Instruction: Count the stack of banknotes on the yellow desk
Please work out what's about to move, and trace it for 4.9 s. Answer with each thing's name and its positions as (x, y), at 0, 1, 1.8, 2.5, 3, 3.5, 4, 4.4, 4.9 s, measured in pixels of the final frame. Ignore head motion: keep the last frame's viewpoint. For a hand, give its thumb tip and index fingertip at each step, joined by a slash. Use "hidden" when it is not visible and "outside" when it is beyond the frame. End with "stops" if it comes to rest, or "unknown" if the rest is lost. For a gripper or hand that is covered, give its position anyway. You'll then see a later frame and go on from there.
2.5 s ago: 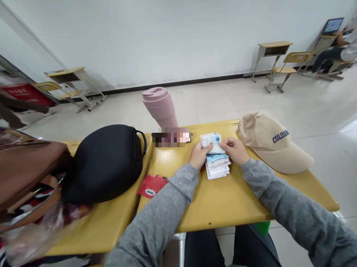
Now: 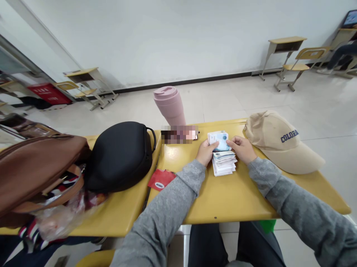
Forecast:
left hand: (221, 143)/(219, 139) (214, 137)/(217, 139) (219, 141)/(219, 139) (217, 139)/(218, 139) (214, 137)/(217, 139) (214, 137)/(217, 140) (215, 138)/(217, 138) (219, 141)/(219, 139) (219, 141)/(219, 139)

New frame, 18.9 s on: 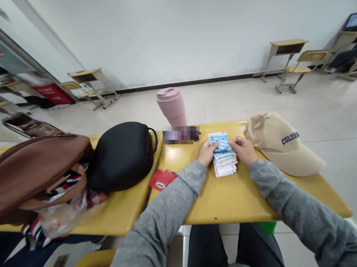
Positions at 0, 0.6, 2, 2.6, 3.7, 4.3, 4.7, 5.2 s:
left hand: (220, 142)/(220, 141) (214, 138)/(216, 139) (216, 140)/(216, 139) (220, 142)/(218, 140) (216, 138)/(217, 139) stops

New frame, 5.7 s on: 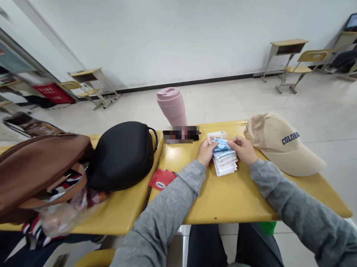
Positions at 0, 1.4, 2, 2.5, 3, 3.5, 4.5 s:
left hand: (219, 142)/(218, 139) (213, 137)/(217, 139) (214, 138)/(217, 139) (217, 139)/(217, 137) (219, 141)/(218, 138) (219, 142)/(218, 138) (217, 139)/(217, 138)

